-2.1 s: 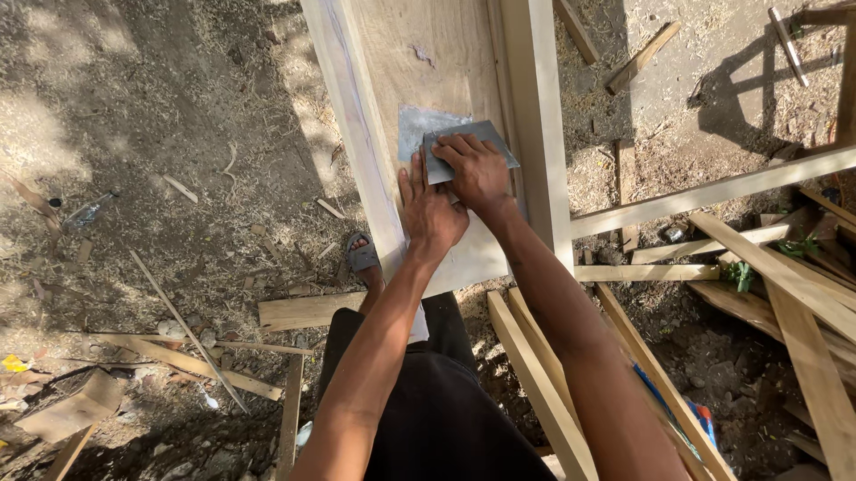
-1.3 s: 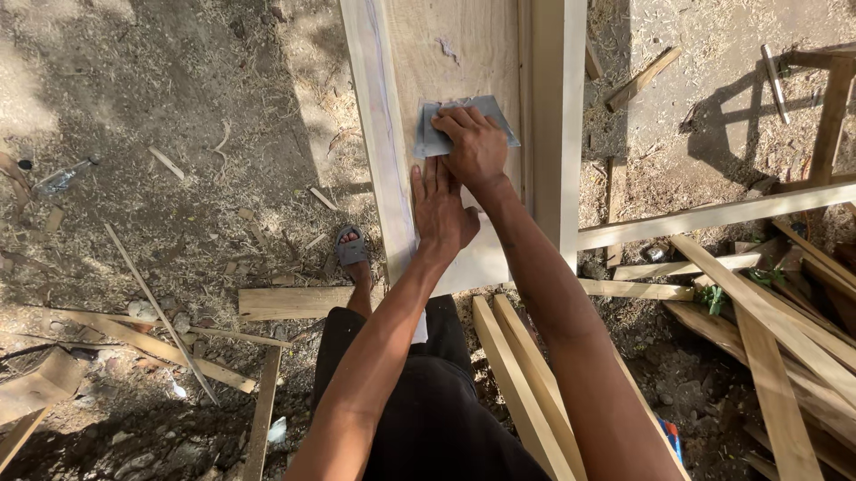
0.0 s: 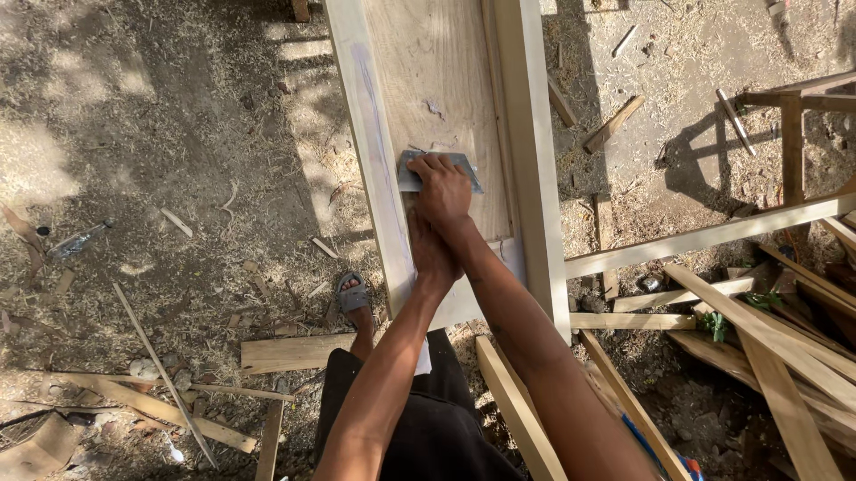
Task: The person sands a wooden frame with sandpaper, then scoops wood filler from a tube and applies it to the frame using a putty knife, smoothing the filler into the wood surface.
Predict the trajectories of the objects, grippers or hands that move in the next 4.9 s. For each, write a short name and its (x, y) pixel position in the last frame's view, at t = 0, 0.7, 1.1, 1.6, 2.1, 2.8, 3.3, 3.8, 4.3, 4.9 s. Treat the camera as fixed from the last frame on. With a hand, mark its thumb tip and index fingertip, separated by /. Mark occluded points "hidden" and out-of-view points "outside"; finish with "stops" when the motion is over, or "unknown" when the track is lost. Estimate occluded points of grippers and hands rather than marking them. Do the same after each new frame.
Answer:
metal putty scraper with pale filler smears: (408, 180) (409, 179) (409, 179) (421, 168) (437, 170) (456, 179) (437, 157) (434, 143) (565, 61) (598, 122)
dark metal putty scraper: (441, 170) (442, 172) (440, 172) (446, 173) (462, 125) (492, 108) (456, 82) (448, 108) (608, 72) (681, 184)
left hand: (459, 234)/(444, 204) (409, 207)/(436, 187) (412, 209)/(439, 190) (413, 205)/(437, 186) (464, 218)/(440, 185) (457, 193)/(417, 173) (421, 142)/(404, 138) (414, 113)/(403, 111) (568, 23)/(559, 15) (609, 89)/(590, 85)
right hand: (423, 181)/(411, 167) (424, 177)/(413, 165) (419, 189)/(413, 168) (429, 185)/(421, 168) (472, 137)/(467, 122) (495, 103)/(499, 97) (461, 73)/(459, 68) (449, 100)/(445, 94) (618, 65)/(617, 48) (683, 182)/(682, 178)

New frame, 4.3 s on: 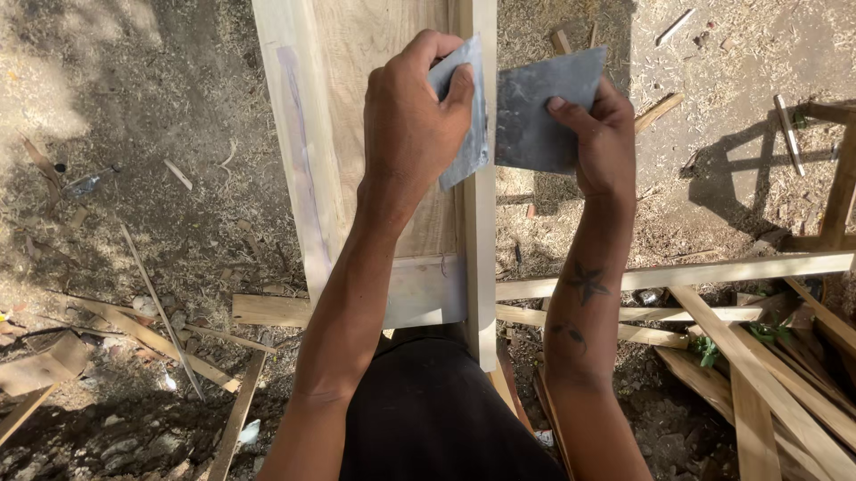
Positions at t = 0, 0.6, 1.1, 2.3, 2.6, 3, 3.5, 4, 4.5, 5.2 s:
metal putty scraper with pale filler smears: (463, 114) (509, 176) (338, 271) outside (463, 440) outside outside outside outside outside
dark metal putty scraper: (546, 114) (619, 239) (556, 248) outside outside outside outside outside outside outside
left hand: (464, 75)/(459, 63) (516, 146)/(509, 133) (288, 235)/(346, 215) outside (443, 424)/(468, 432) outside outside outside outside outside
right hand: (557, 108)/(560, 88) (621, 239)/(622, 233) (567, 236)/(573, 227) outside outside outside outside outside outside outside

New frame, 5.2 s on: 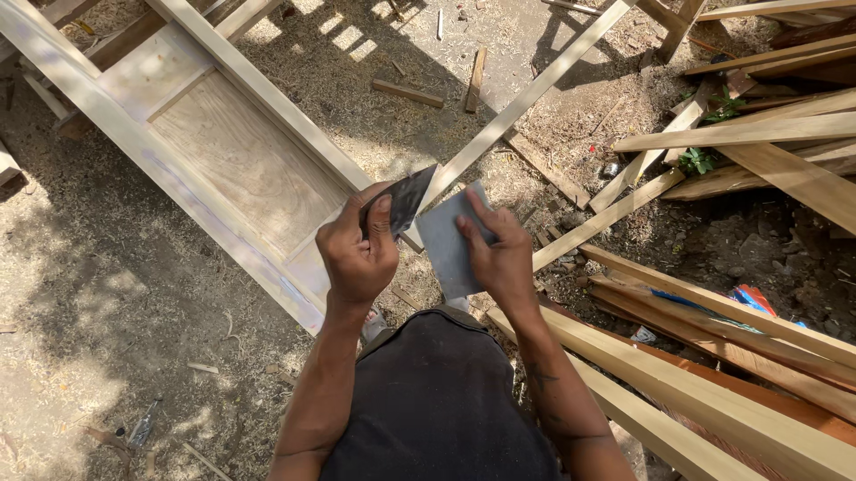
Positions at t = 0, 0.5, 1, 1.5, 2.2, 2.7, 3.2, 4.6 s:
metal putty scraper with pale filler smears: (404, 200) (450, 209) (476, 224) (471, 225) (435, 236) (399, 244) (373, 253) (378, 259)
dark metal putty scraper: (456, 242) (589, 250) (612, 206) (547, 237) (468, 301) (445, 296) (443, 290) (426, 308)
left hand: (388, 193)/(390, 181) (464, 226)/(480, 211) (488, 244)/(503, 236) (462, 206)/(474, 199) (434, 264)/(438, 206) (412, 284)/(401, 218) (374, 275)/(381, 215) (378, 285)/(372, 234)
right hand: (459, 227)/(464, 199) (590, 243)/(622, 189) (603, 218)/(624, 202) (547, 251)/(579, 241) (433, 308)/(457, 263) (409, 299)/(427, 248) (409, 300)/(418, 252) (410, 305)/(417, 254)

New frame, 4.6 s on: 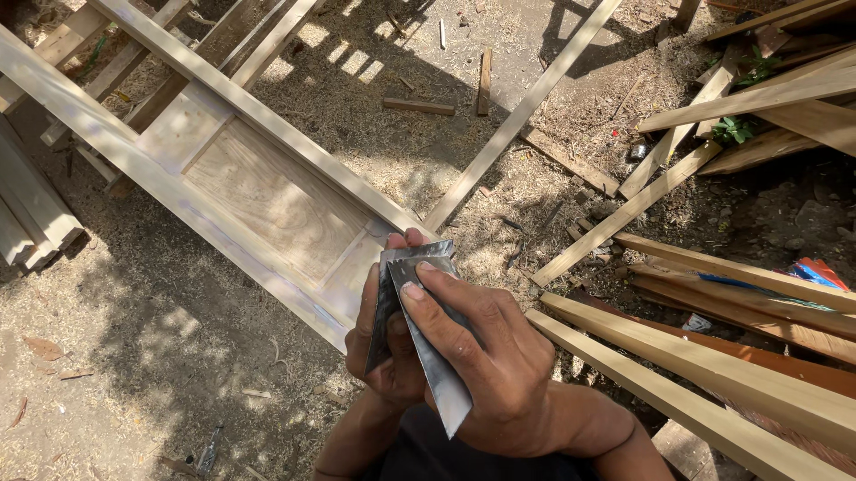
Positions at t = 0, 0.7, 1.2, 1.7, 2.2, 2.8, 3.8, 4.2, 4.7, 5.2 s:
metal putty scraper with pale filler smears: (388, 287) (391, 277) (389, 239) (371, 236) (345, 250) (447, 251) (446, 216) (464, 223) (453, 226) (463, 254)
dark metal putty scraper: (435, 334) (432, 298) (540, 262) (428, 270) (413, 300) (529, 188) (518, 275) (563, 254) (576, 216) (614, 286)
left hand: (391, 312)/(379, 264) (398, 293)/(389, 242) (355, 241)/(369, 249) (338, 264)/(360, 199) (305, 284)/(331, 213) (448, 247)/(448, 231) (444, 220)/(450, 201) (477, 234)/(492, 227) (468, 239)/(479, 230) (474, 269)/(488, 259)
right hand: (421, 330)/(416, 283) (417, 297)/(416, 249) (499, 243)/(507, 222) (413, 285)/(409, 239) (393, 298)/(385, 255) (541, 170)/(539, 151) (508, 267)/(534, 254) (583, 230)/(587, 208) (576, 220)/(591, 217) (588, 264)/(581, 257)

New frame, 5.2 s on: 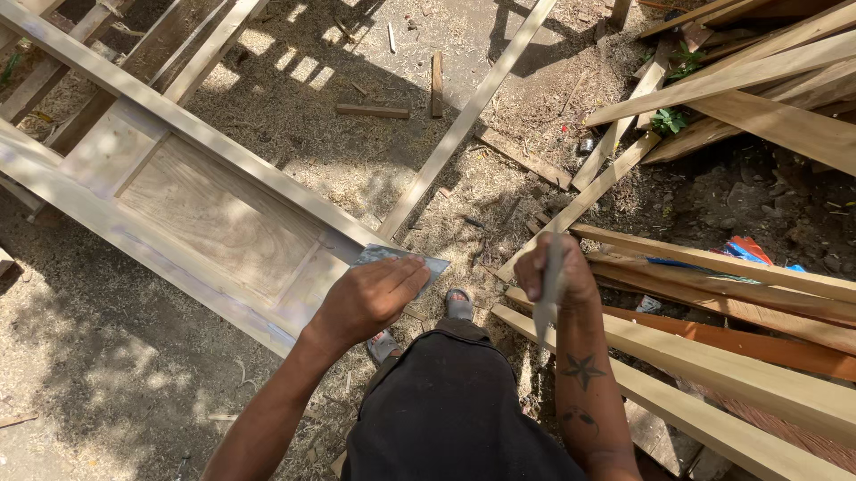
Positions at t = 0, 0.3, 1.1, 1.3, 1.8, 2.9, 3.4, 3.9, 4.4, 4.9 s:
metal putty scraper with pale filler smears: (404, 266) (337, 272) (400, 327) (390, 328) (414, 324) (488, 250) (521, 121) (556, 22) outside outside
dark metal putty scraper: (550, 285) (517, 243) (464, 277) (454, 282) (452, 296) (503, 280) (544, 135) (581, 23) outside outside
left hand: (416, 279)/(429, 268) (330, 262)/(326, 264) (382, 303)/(394, 299) (379, 308)/(393, 301) (401, 304)/(417, 299) (479, 231)/(485, 233) (516, 101)/(521, 107) outside/(558, 10) outside outside
right hand: (525, 265)/(519, 258) (529, 241)/(528, 238) (470, 251)/(434, 256) (487, 257)/(431, 251) (446, 284)/(440, 285) (444, 373)/(413, 359) (401, 152)/(382, 148) (630, 12)/(629, 16) outside outside

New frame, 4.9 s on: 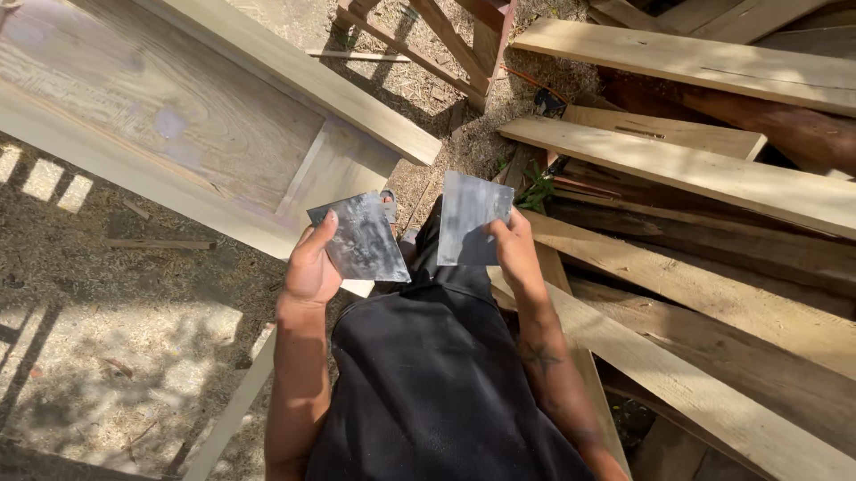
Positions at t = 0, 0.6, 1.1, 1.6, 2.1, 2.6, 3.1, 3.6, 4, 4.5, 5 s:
metal putty scraper with pale filler smears: (361, 239) (383, 104) (373, 111) (317, 72) outside outside outside outside outside outside outside
dark metal putty scraper: (472, 220) (491, 29) outside outside outside outside outside outside outside hidden outside
left hand: (333, 221)/(363, 212) (318, 169)/(349, 65) (342, 137)/(322, 89) (289, 101)/(264, 85) outside outside outside outside outside unknown
right hand: (492, 227)/(483, 221) (507, 14)/(489, 16) outside outside outside outside outside outside outside unknown

